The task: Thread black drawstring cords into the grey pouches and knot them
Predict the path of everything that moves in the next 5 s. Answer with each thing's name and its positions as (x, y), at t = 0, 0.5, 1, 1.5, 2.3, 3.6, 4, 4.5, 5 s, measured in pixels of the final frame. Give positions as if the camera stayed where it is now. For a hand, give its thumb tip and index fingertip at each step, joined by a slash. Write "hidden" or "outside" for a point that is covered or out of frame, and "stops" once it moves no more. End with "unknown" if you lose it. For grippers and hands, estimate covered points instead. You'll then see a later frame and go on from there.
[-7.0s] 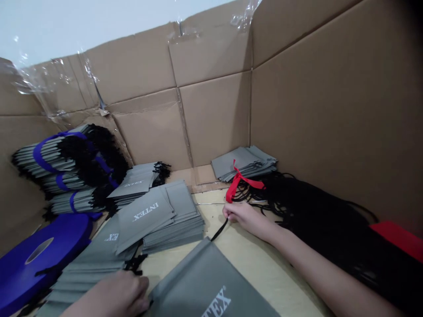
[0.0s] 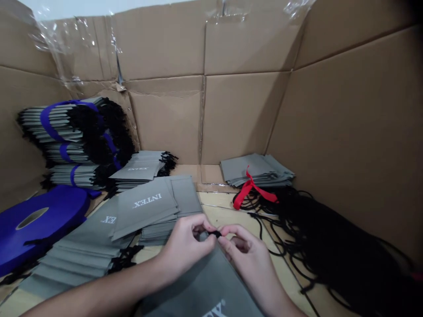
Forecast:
grey INTEX pouch: (202, 291) (201, 299) (196, 293) (199, 273) (206, 289) (191, 316) outside outside outside
black drawstring cord: (215, 234) (217, 235) (214, 230) (211, 220) (218, 229) (211, 234) (210, 234) (213, 241) (213, 238)
left hand: (211, 238)/(212, 236) (211, 237)/(214, 233) (208, 232)/(211, 233) (204, 222)/(207, 222) (217, 232)/(219, 230) (210, 233)/(212, 233) (210, 233)/(212, 233) (211, 243)/(216, 242) (209, 239)/(211, 236)
right hand: (216, 234)/(219, 236) (221, 237)/(222, 242) (215, 229)/(216, 230) (217, 218)/(215, 217) (223, 220)/(220, 229) (213, 226)/(212, 236) (212, 229)/(211, 232) (210, 234)/(211, 242) (215, 224)/(211, 236)

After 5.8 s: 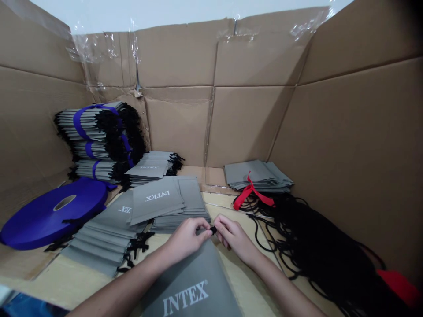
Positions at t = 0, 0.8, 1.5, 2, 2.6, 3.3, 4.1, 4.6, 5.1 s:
grey INTEX pouch: (188, 289) (184, 289) (181, 294) (178, 299) (175, 294) (177, 287) (186, 285) (188, 283) (183, 285)
black drawstring cord: (213, 230) (216, 234) (223, 251) (227, 262) (222, 245) (217, 233) (215, 226) (216, 228) (210, 228)
left hand: (211, 231)/(212, 234) (213, 235)/(215, 236) (224, 255)/(224, 256) (224, 266)/(225, 265) (221, 247)/(218, 248) (216, 235)/(215, 237) (211, 229)/(215, 231) (207, 231)/(219, 228) (210, 229)/(211, 234)
right hand: (214, 221)/(216, 233) (215, 225)/(221, 239) (221, 250)/(227, 255) (225, 262)/(233, 261) (226, 242)/(232, 246) (216, 226)/(221, 239) (217, 217)/(224, 234) (219, 220)/(228, 234) (209, 229)/(206, 227)

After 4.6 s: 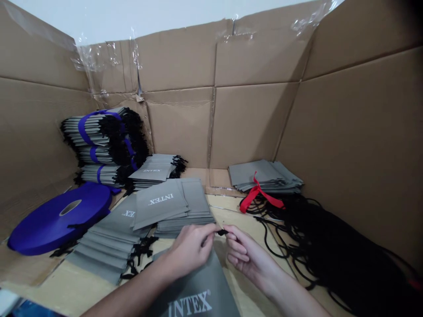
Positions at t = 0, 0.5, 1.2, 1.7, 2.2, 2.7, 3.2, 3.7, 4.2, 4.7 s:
grey INTEX pouch: (193, 292) (188, 295) (188, 298) (187, 302) (183, 301) (182, 300) (177, 302) (177, 294) (182, 289) (186, 290)
black drawstring cord: (221, 232) (215, 233) (215, 231) (218, 227) (218, 232) (222, 237) (222, 236) (218, 235) (215, 240) (225, 251)
left hand: (212, 236)/(225, 233) (215, 234)/(216, 240) (212, 230)/(208, 238) (215, 231)/(216, 236) (218, 235)/(217, 238) (219, 240)/(214, 251) (217, 239)/(210, 250) (215, 240)/(217, 242) (218, 244)/(217, 260) (221, 255)/(222, 273)
right hand: (225, 225)/(234, 240) (214, 234)/(211, 232) (220, 231)/(221, 233) (229, 212)/(221, 224) (219, 226)/(228, 243) (225, 225)/(231, 239) (232, 218)/(229, 242) (219, 223)/(226, 244) (213, 234)/(216, 252) unknown

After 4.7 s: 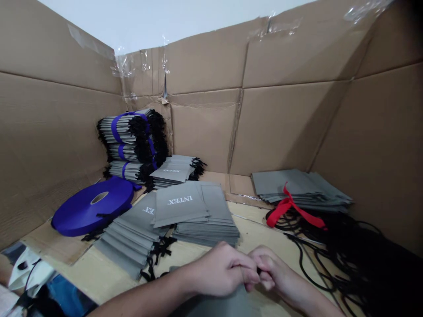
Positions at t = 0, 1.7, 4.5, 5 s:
grey INTEX pouch: (211, 306) (135, 213) (140, 213) (140, 213)
left hand: (252, 274)/(254, 296) (130, 213)/(132, 212) unknown

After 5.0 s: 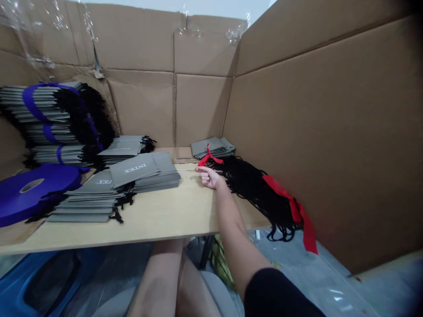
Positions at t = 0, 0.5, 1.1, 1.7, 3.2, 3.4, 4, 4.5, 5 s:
thin metal threading needle: (189, 170) (189, 170) (189, 170) (190, 161) (197, 178) stops
right hand: (197, 167)/(193, 168) (201, 164)/(202, 170) (191, 173)/(192, 179) (188, 167)/(187, 165) (168, 178)/(166, 175) (169, 179)/(164, 178) (169, 182)/(163, 182) (169, 181)/(167, 184) (168, 183)/(166, 185)

